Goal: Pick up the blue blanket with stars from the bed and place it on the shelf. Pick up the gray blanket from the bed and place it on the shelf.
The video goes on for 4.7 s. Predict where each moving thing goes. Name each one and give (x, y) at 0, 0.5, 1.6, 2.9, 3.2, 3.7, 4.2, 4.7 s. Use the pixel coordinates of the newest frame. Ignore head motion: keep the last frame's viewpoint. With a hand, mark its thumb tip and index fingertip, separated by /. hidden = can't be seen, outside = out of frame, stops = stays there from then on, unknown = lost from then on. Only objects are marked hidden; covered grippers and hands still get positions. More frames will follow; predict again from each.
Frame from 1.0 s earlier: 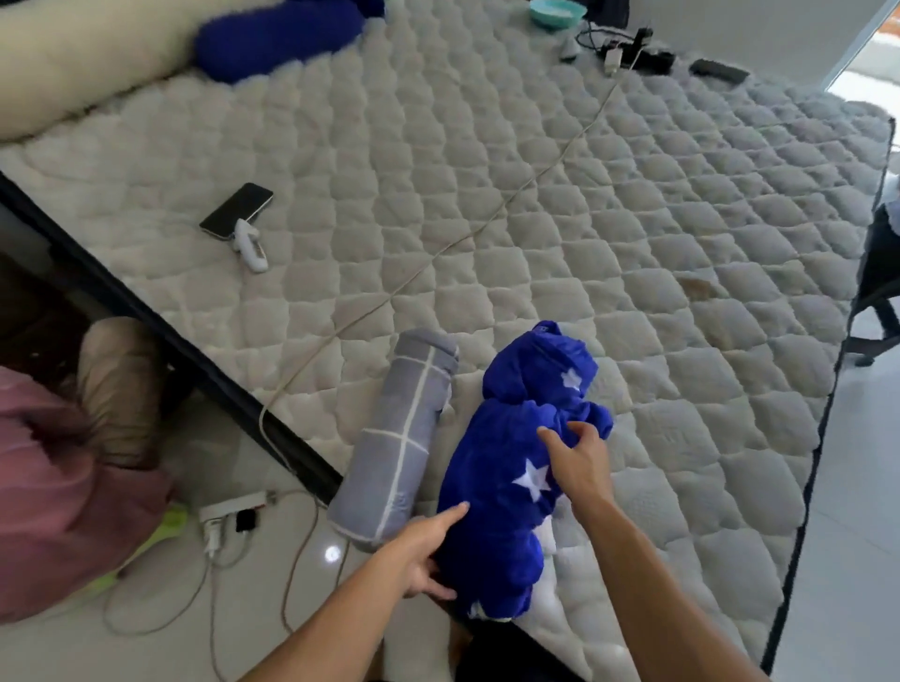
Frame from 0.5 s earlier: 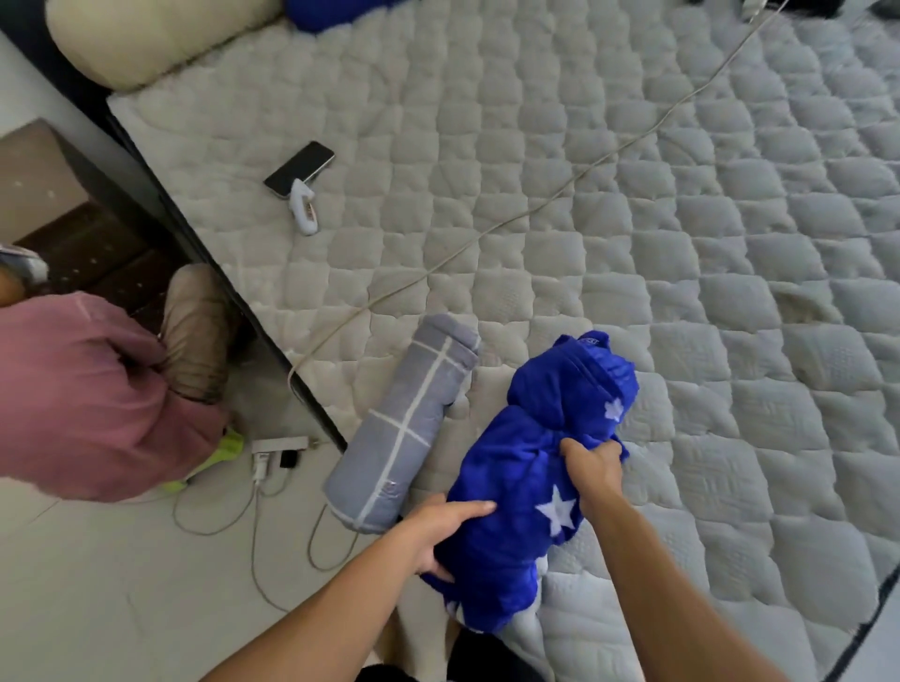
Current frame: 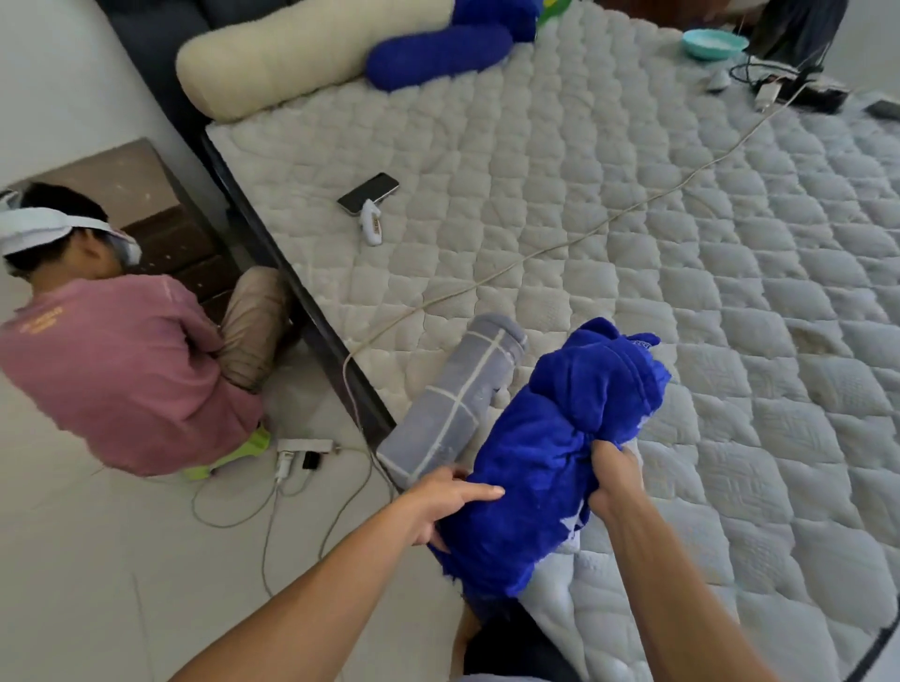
rolled blue blanket with white stars: (546, 453) (126, 637) outside outside outside outside outside outside
left hand: (504, 491)/(477, 475) outside outside outside outside outside outside outside
right hand: (588, 454)/(585, 438) (230, 574)/(212, 546) outside outside outside outside outside (160, 552)/(154, 546)

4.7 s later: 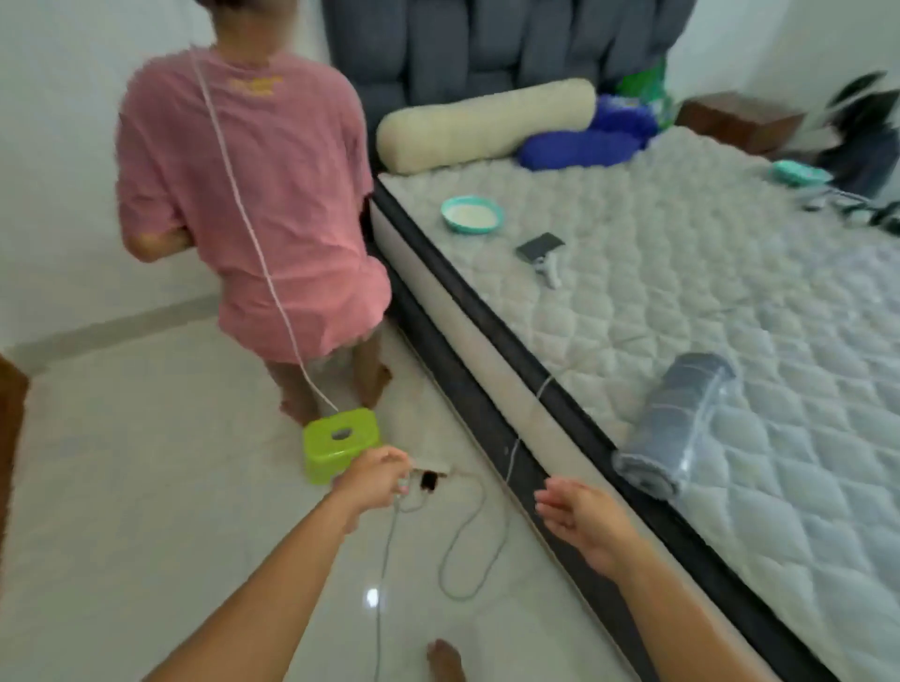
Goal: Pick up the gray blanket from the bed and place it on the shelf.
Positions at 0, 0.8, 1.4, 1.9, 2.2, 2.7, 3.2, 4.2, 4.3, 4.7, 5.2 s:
rolled gray blanket with white grid lines: (675, 422) (722, 400) (720, 395) (715, 403) (654, 428) outside hidden hidden hidden hidden hidden
left hand: (408, 466)/(411, 468) (675, 424)/(653, 449) (675, 423)/(676, 436) (674, 431)/(677, 449) (606, 462)/(609, 484) outside outside unknown
right hand: (551, 492)/(541, 487) (769, 405)/(762, 406) (717, 365)/(722, 357) (709, 365)/(715, 364) (647, 364)/(653, 347) (281, 679)/(271, 589) unknown

